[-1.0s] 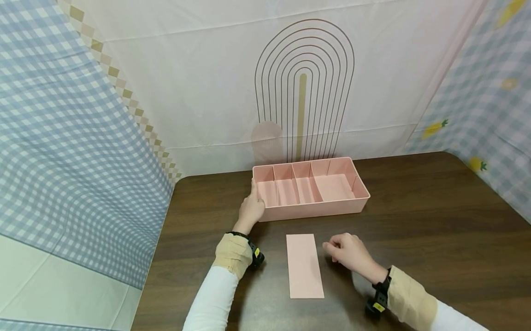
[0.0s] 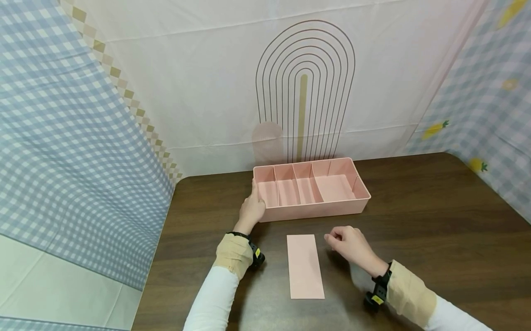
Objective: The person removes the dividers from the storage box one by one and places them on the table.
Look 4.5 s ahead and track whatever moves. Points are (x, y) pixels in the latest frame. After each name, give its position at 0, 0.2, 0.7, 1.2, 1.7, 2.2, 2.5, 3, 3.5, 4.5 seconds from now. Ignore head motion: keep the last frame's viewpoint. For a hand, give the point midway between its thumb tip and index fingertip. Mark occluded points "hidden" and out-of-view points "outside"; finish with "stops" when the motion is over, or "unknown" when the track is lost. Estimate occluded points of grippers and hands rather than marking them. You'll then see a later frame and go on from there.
right hand: (331, 241) (331, 239) (330, 234) (330, 229) (330, 222) (331, 216) (330, 212) (330, 207) (330, 202) (327, 196)

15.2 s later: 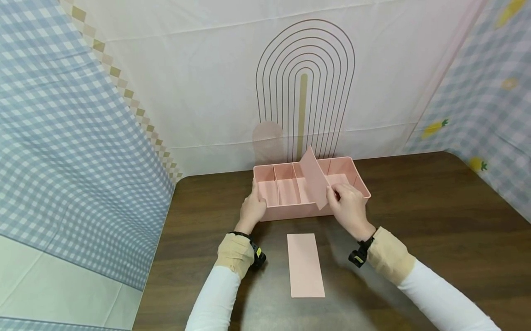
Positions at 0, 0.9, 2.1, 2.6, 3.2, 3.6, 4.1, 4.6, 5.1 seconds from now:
pink plastic divider: (314, 178) (315, 188) (319, 199) (322, 204) (328, 212) (330, 216) (332, 220) (335, 223) (338, 227)
right hand: (331, 192) (333, 202) (337, 212) (341, 217) (347, 225) unknown

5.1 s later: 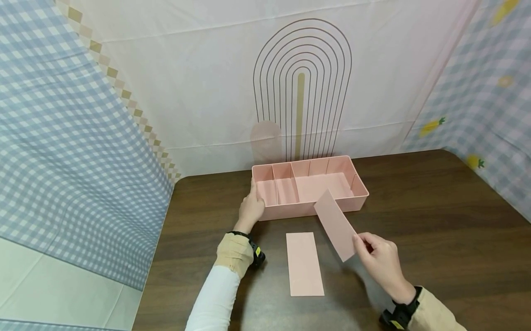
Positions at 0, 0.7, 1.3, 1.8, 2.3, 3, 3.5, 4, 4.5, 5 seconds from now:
pink plastic divider: (336, 225) (337, 235) (337, 240) (337, 241) (337, 244) (337, 247) (336, 249) (335, 253) (334, 256) (335, 258)
right hand: (356, 241) (356, 248) (355, 251) (355, 254) (359, 260) (361, 265) (360, 269) (361, 275) stops

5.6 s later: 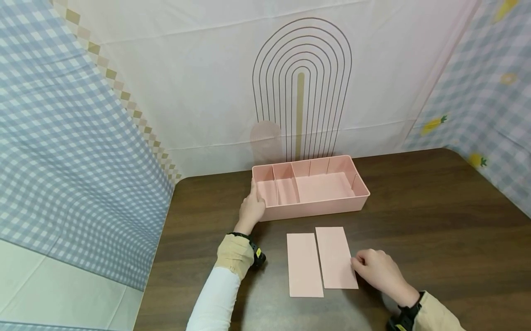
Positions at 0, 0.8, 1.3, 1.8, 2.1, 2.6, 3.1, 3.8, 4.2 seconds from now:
right hand: (360, 264) (348, 232) (336, 215) (318, 203) (313, 200) (304, 201) stops

